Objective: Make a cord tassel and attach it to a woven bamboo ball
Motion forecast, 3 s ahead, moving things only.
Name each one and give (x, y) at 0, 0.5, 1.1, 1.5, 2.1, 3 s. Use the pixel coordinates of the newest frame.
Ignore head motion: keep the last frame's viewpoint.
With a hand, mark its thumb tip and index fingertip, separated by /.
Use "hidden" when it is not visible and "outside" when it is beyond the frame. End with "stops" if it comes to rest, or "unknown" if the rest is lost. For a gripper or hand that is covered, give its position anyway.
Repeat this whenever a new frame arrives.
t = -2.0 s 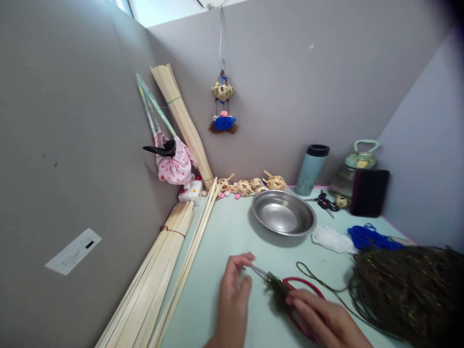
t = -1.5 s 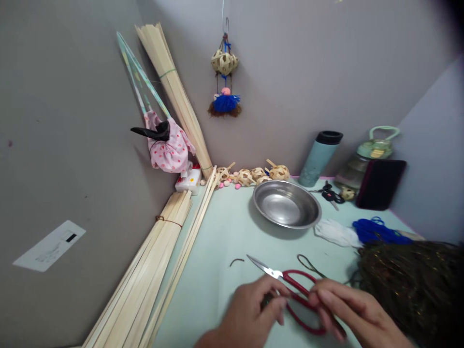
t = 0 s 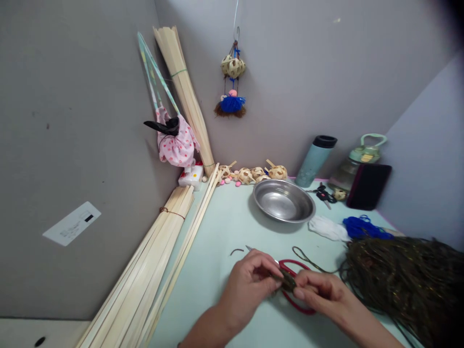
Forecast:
olive-brown cord tassel: (287, 280) (288, 272) (283, 275) (285, 271) (259, 255) (286, 287)
left hand: (284, 280)/(282, 274) (312, 314)/(301, 281) (275, 261)/(275, 264) (306, 295)/(309, 283) (273, 260)/(280, 265) (299, 308)/(285, 281)
right hand: (290, 286)/(301, 302) (293, 270)/(297, 298) (287, 279)/(286, 302) (291, 275)/(299, 306) (277, 299)/(272, 316) (293, 287)/(295, 291)

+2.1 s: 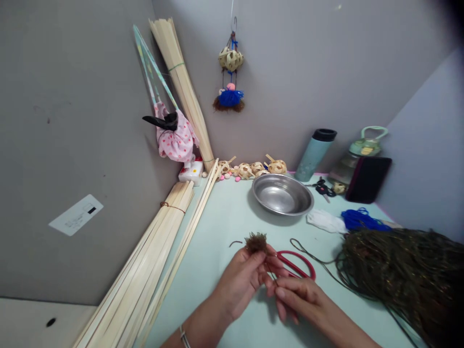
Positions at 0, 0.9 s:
olive-brown cord tassel: (257, 246) (282, 274)
left hand: (269, 249)/(276, 254) (294, 294)/(281, 269)
right hand: (273, 285)/(269, 302) (288, 274)/(290, 278)

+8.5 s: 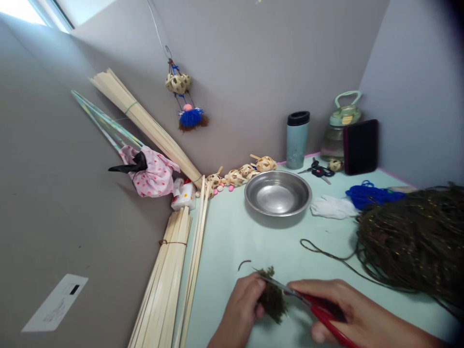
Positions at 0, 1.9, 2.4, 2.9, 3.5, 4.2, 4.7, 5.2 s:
olive-brown cord tassel: (273, 298) (270, 294) (265, 288) (281, 311) (279, 297) (283, 318) (271, 290) (282, 327)
red-handled scissors: (306, 300) hidden hidden (311, 313) (309, 300) (309, 313) (308, 285) (313, 317)
left hand: (265, 275)/(266, 305) (279, 298)/(288, 332) (275, 286)/(283, 307) (286, 309)/(288, 336) (283, 289)/(287, 302) (282, 312)/(287, 326) (267, 277)/(276, 283) (286, 316)/(289, 341)

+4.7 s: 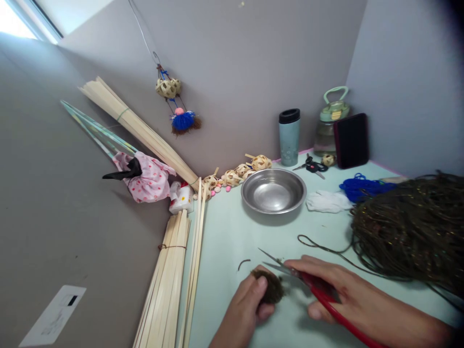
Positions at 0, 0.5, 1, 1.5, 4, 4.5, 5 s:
olive-brown cord tassel: (269, 287) (281, 323) (281, 334) (283, 342) (279, 313) (281, 314) (252, 283)
red-handled scissors: (304, 279) (310, 311) (315, 322) hidden hidden (310, 323) (303, 286)
left hand: (264, 274)/(274, 280) (284, 312)/(288, 337) (287, 324)/outside (290, 328)/outside (295, 332)/outside (295, 329)/outside (270, 282)/(280, 304)
right hand: (300, 309)/(279, 268) outside/(296, 322) outside/(301, 334) unknown

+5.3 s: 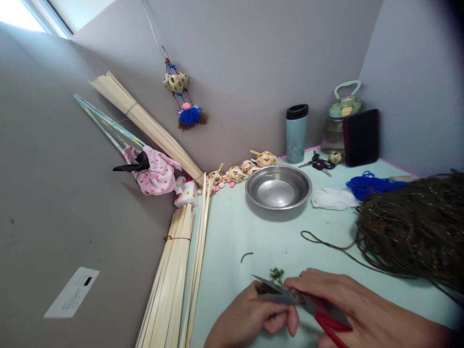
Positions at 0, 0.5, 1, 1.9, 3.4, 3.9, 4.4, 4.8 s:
olive-brown cord tassel: (264, 288) (267, 292) (270, 296) (201, 251) (211, 253) (221, 252) (243, 258) (245, 257)
red-handled scissors: (308, 289) (312, 309) (312, 281) (312, 251) stops
left hand: (288, 303)/(290, 335) (291, 310)/(289, 339) (292, 314)/(290, 344) (214, 246)/(216, 248) (227, 250)/(223, 255) (235, 249)/(236, 252) (246, 253)/(264, 248) (239, 250)/(255, 241)

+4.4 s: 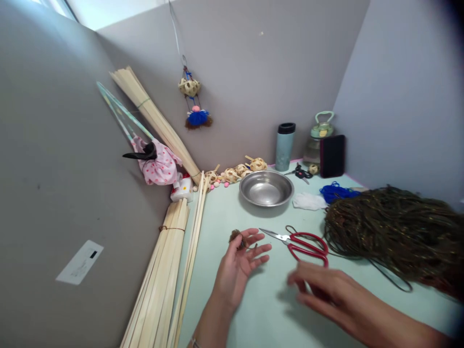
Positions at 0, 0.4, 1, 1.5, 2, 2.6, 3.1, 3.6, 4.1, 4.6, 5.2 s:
olive-brown cord tassel: (238, 239) (239, 239) (243, 246) (252, 233) (247, 248) (248, 244) (232, 241) (259, 244) (268, 165) hidden hidden
left hand: (241, 234)/(256, 232) (236, 232)/(247, 227) (259, 246)/(253, 245) (262, 248)/(256, 237) (251, 241)/(247, 242) (267, 257)/(262, 236) (242, 237)/(238, 232) (256, 244)/(253, 242) (240, 234)/(242, 236) (237, 233)/(240, 236) (237, 233)/(233, 227)
right hand: (297, 297)/(290, 290) (248, 246)/(255, 255) (251, 249)/(257, 260) (257, 235)/(264, 247) (252, 245)/(257, 260) (255, 244)/(258, 255) (257, 229)/(263, 242) (270, 203)/(283, 217) (265, 149)/(263, 150) (251, 164)/(260, 164) unknown

